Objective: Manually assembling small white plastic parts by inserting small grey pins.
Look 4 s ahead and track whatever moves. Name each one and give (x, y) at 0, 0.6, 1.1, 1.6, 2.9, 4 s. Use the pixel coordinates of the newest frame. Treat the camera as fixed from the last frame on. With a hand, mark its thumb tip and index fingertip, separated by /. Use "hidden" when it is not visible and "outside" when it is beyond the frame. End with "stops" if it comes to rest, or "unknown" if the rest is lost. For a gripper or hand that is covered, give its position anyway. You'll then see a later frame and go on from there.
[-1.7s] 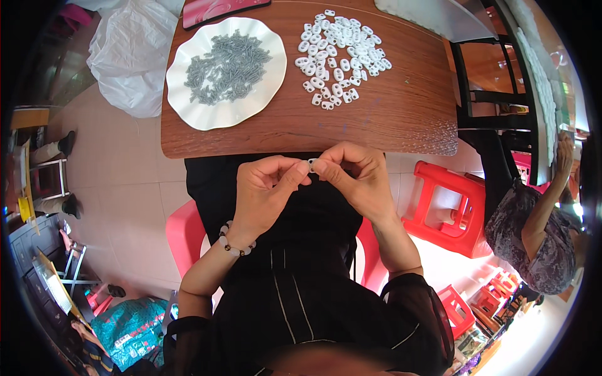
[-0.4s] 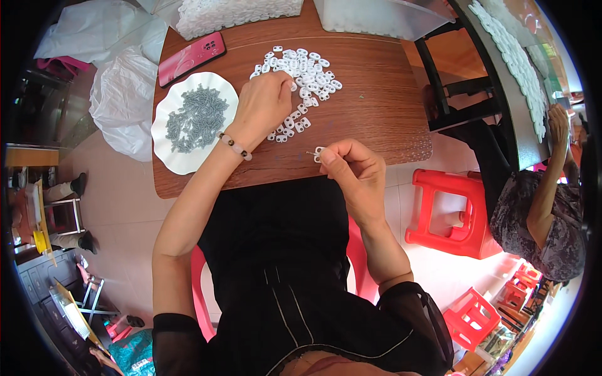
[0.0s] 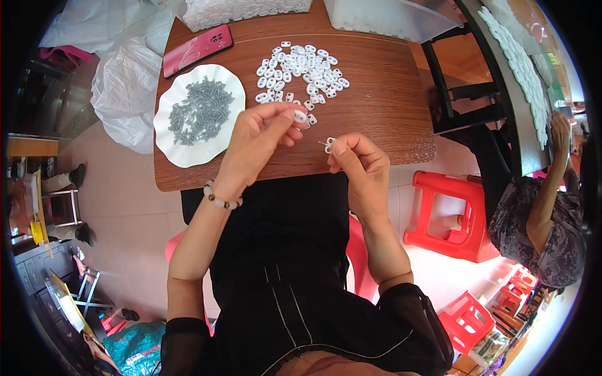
white plastic two-hole insert: (330, 146) (314, 158) (315, 156) (305, 161) (286, 181) (285, 181)
small grey spring pin: (322, 143) (314, 148) (307, 152) (298, 158) (280, 180) (281, 181)
white oval plastic shell: (300, 117) (307, 160) (304, 167) (295, 178) (275, 177) (278, 178)
left hand: (293, 113)/(304, 113) (302, 161)/(306, 150) (299, 165)/(301, 160) (290, 178)/(296, 175) (262, 176)/(276, 174) (266, 180)/(277, 176)
right hand: (337, 145)/(331, 152) (324, 154)/(317, 165) (325, 153)/(317, 163) (316, 157)/(309, 167) (291, 178)/(294, 184) (288, 178)/(292, 184)

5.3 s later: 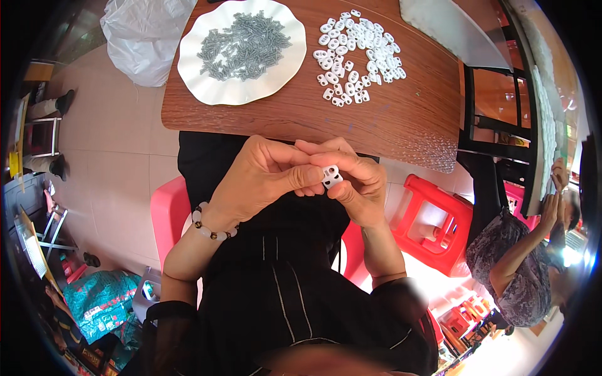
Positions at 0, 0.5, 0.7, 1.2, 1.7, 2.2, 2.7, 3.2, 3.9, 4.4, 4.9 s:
white oval plastic shell: (330, 173) (330, 175) (330, 176) (331, 179) (334, 169) (324, 157) (339, 137) hidden hidden hidden hidden
white plastic two-hole insert: hidden hidden hidden hidden hidden hidden hidden hidden hidden (368, 67) (351, 77)
left hand: (319, 172)/(324, 173) (321, 178)/(327, 171) (319, 180)/(326, 173) (323, 183)/(330, 172) (322, 165)/(329, 173) (308, 148)/(320, 158) (310, 142)/(324, 152) (287, 156)/(302, 163) (283, 162)/(292, 171) (292, 162)/(301, 169) (301, 139)/(309, 131)
right hand: (335, 192)/(311, 157) (332, 195)/(311, 162) (331, 194)/(310, 164) (331, 196)/(310, 169) (338, 178)/(315, 154) (340, 169)/(310, 135) (340, 143)/(327, 122) (492, 1)/(503, 8) (390, 80)/(386, 72) (369, 69)/(380, 65) (353, 84)/(357, 78)

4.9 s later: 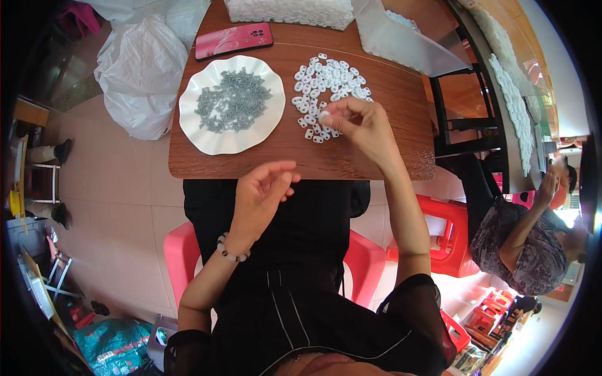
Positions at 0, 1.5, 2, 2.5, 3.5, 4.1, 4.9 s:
white plastic two-hole insert: (325, 116) (316, 147) (310, 165) hidden hidden hidden hidden
small grey spring pin: hidden hidden hidden hidden hidden (233, 107) (287, 151)
left hand: (290, 175)/(296, 168) (302, 158)/(303, 146) (304, 163)/(307, 164) (304, 176)/(311, 182) (231, 111)/(231, 113) (229, 106)/(232, 105) (285, 157)/(283, 150)
right hand: (327, 121)/(329, 116) (323, 151)/(320, 145) (318, 165)/(313, 165) (319, 176)/(318, 168) (311, 152)/(308, 149) (239, 109)/(242, 112) (292, 147)/(292, 157)

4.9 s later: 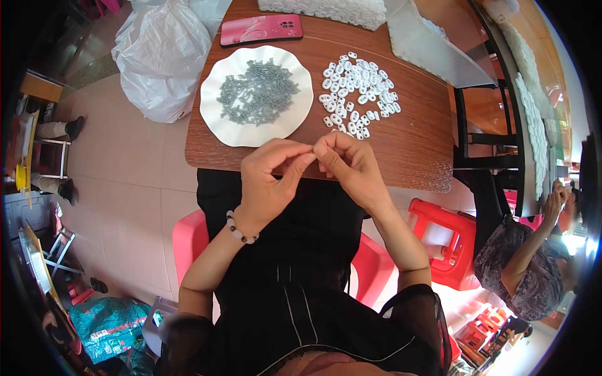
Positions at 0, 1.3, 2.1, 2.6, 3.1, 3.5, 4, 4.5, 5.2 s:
white plastic two-hole insert: hidden (334, 184) (336, 188) (333, 189) (330, 190) (329, 190) (329, 189) (335, 184) (352, 185)
small grey spring pin: (312, 150) hidden (330, 188) (329, 189) hidden hidden hidden (330, 183) (345, 182)
right hand: (318, 147)/(316, 157) (341, 182)/(336, 182) (342, 187)/(342, 190) (338, 188)/(340, 192) (334, 190)/(336, 192) (333, 190)/(333, 192) (334, 187)/(333, 190) (342, 181)/(339, 185) (359, 183)/(356, 187)

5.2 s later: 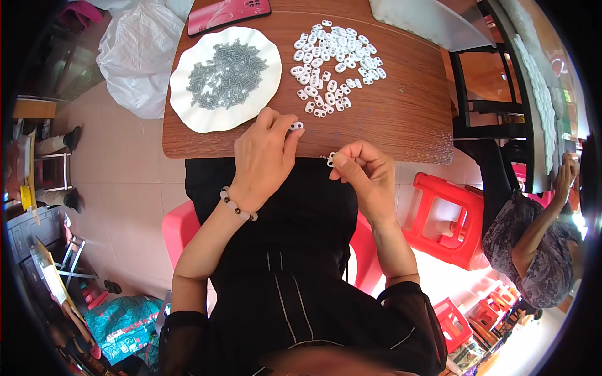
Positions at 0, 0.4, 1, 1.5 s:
white plastic two-hole insert: (332, 160) (334, 156) (323, 169) (320, 166)
white oval plastic shell: (296, 126) (304, 145) (305, 160) (306, 160)
small grey spring pin: (324, 157) (327, 153) (315, 166) (314, 163)
left hand: (297, 133)/(293, 123) (300, 139)/(304, 149) (296, 151)/(308, 162) (299, 154)/(309, 162)
right hand: (339, 157)/(337, 162) (341, 155)/(337, 158) (329, 166)/(331, 170) (327, 164)/(329, 168)

